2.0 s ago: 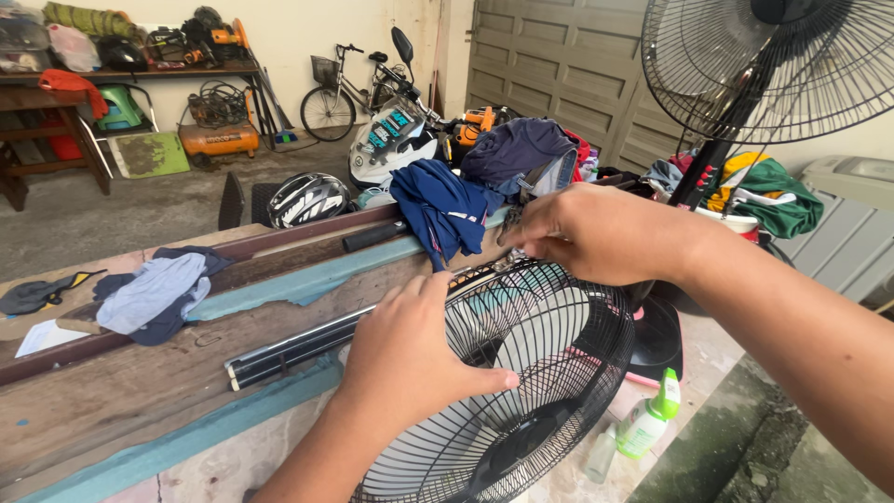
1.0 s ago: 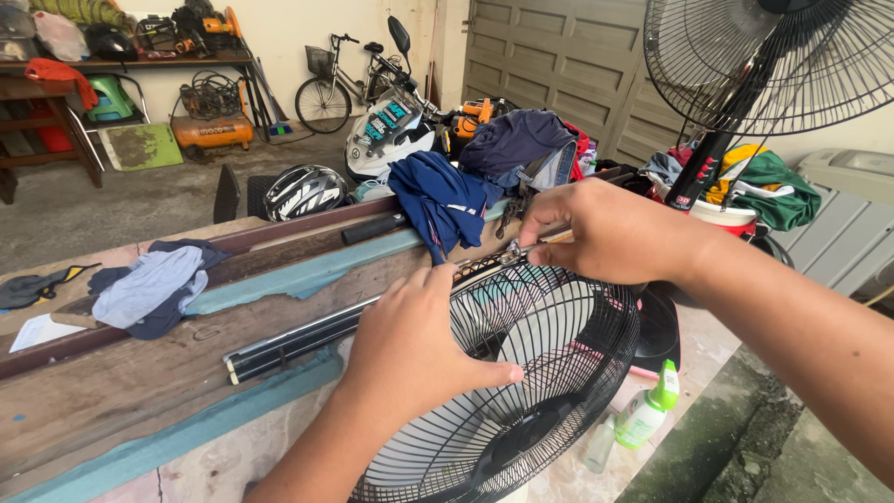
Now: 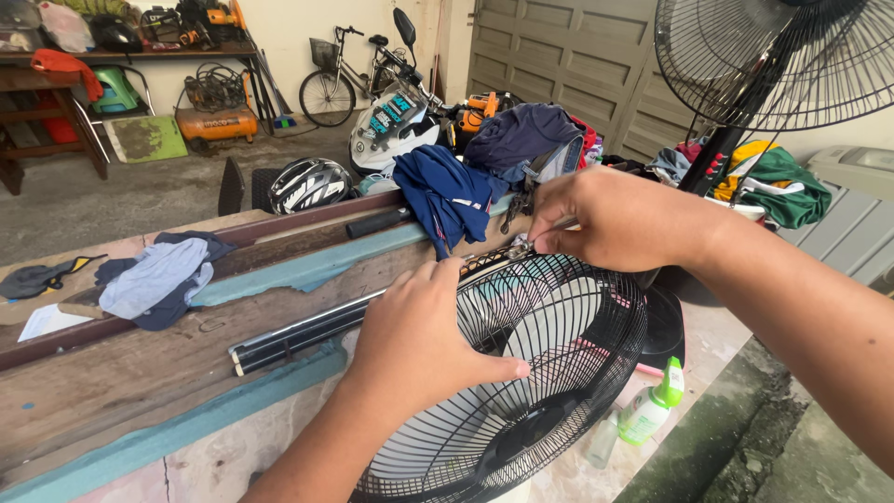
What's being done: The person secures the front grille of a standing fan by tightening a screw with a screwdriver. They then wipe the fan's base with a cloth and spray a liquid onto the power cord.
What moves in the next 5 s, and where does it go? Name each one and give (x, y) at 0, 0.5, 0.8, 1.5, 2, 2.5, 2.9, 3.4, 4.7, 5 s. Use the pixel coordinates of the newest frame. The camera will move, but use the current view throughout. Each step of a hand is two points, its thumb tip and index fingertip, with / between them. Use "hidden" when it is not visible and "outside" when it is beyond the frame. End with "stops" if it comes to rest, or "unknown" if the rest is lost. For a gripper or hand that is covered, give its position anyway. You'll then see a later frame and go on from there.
white table fan with black wire grille: (503, 377) (503, 378) (504, 380) (503, 379) (496, 379) (500, 379) (502, 373) (504, 368) (506, 352) (507, 352)
left hand: (524, 381)/(454, 266) (525, 378)/(454, 265) (527, 380)/(457, 264) (525, 377)/(456, 262) (525, 368)/(466, 261) (526, 390)/(481, 251) (519, 394)/(486, 258) (518, 387)/(488, 258) outside/(359, 488) (359, 499)/(366, 480)
right hand: (544, 251)/(536, 245) (539, 256)/(543, 238) (544, 249)/(538, 241) (633, 394)/(592, 388) (561, 421)/(527, 409) (559, 427)/(531, 412) (561, 425)/(532, 412) (558, 418)/(529, 407) (554, 424)/(534, 422) (562, 426)/(530, 418)

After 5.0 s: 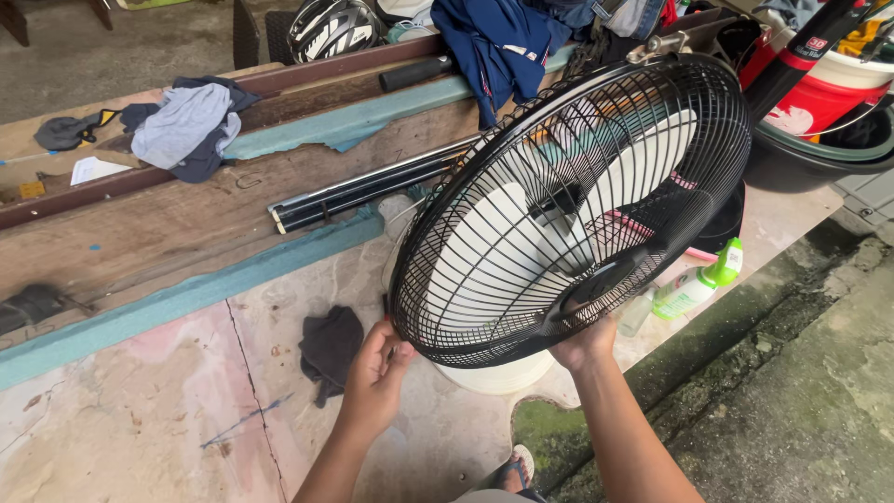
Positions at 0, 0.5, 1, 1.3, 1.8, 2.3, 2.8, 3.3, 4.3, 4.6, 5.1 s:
white table fan with black wire grille: (564, 214) (562, 217) (546, 232) (539, 231) (548, 232) (524, 225) (521, 221) (522, 226) (520, 221) (517, 218) (517, 212)
left hand: (408, 341)/(413, 326) (407, 344)/(408, 332) (396, 344)/(390, 327) (379, 327)/(381, 314) (374, 294)/(384, 286) (371, 287)/(379, 277) (379, 280)/(382, 275) (378, 281)/(380, 274) (361, 266)/(374, 259) stops
right hand: (608, 294)/(576, 284) (597, 297)/(572, 286) (741, 64)/(738, 15) (671, 37)/(656, 25) (667, 42)/(651, 43) (624, 34)/(620, 27) (614, 34)/(611, 31) (622, 30)/(602, 21) (614, 41)/(608, 41) (619, 40)/(609, 36) (614, 43)/(588, 30)

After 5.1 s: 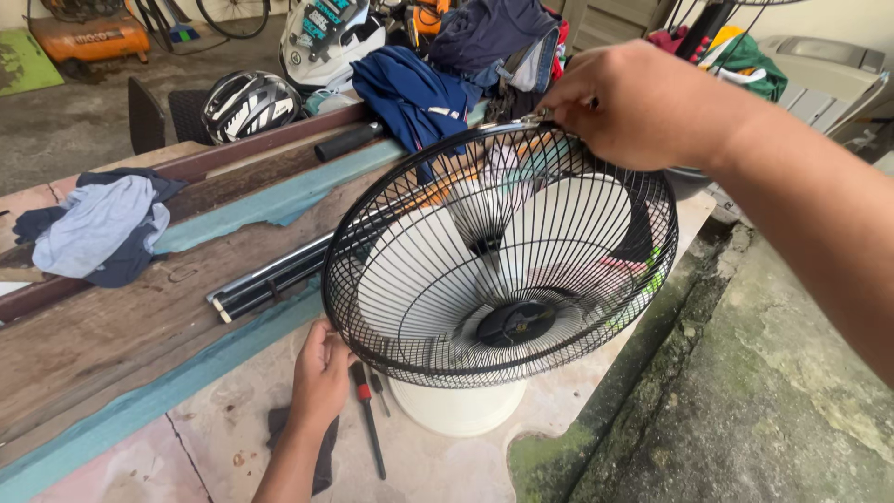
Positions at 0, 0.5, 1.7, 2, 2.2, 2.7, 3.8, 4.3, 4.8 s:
white table fan with black wire grille: (499, 258) (497, 262) (497, 262) (498, 263) (503, 267) (500, 266) (520, 268) stops
left hand: (342, 335)/(354, 324) (341, 333)/(351, 324) (340, 333)/(350, 325) (344, 338)/(350, 331) (346, 347)/(351, 336) (340, 347)/(345, 337) (549, 113)/(540, 104) (565, 115)/(547, 122) (567, 116)/(545, 122)
right hand: (568, 119)/(544, 110) (567, 116)/(552, 106) (574, 120)/(549, 102) (563, 123)/(554, 117) (562, 126)/(558, 126) (561, 115)/(555, 121) (584, 117)/(574, 120) stops

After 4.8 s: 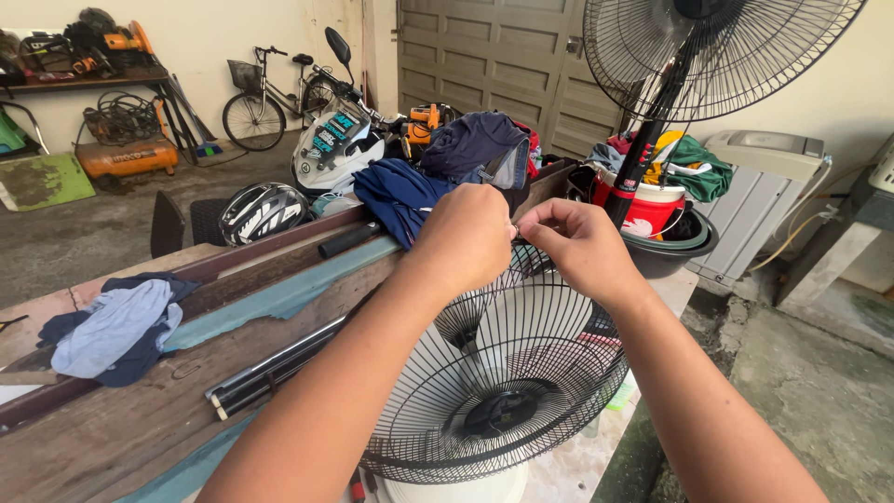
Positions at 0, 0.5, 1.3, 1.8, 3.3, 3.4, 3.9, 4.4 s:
left hand: (511, 232)/(495, 237) (509, 231)/(495, 239) (515, 236)/(497, 236) (503, 233)/(495, 238) (426, 275)/(423, 263) (424, 282)/(426, 267) (423, 291)/(408, 268) (387, 292)/(375, 285)
right hand: (524, 227)/(520, 231) (528, 229)/(523, 232) (531, 230)/(525, 231) (529, 228)/(525, 232) (607, 395)/(583, 386) (583, 416)/(554, 408) (567, 414)/(544, 394) (559, 425)/(539, 396)

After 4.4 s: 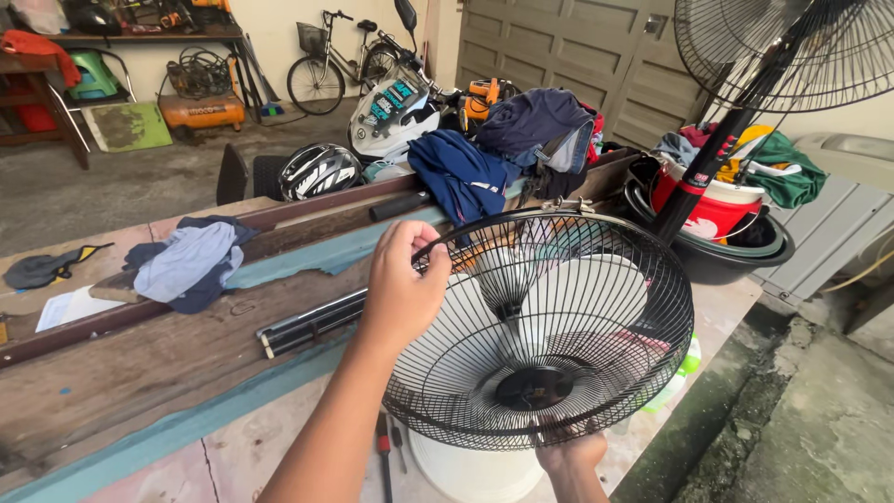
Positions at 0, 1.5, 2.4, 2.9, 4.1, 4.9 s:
left hand: (442, 249)/(432, 241) (361, 369)/(365, 351) (392, 424)/(393, 398) (430, 430)/(419, 407) outside/(372, 491) (396, 471)/(394, 476)
right hand: (590, 411)/(572, 380) (591, 416)/(572, 399) (578, 413)/(563, 392) (576, 426)/(558, 405) (523, 454)/(513, 452) (488, 487)/(479, 493)

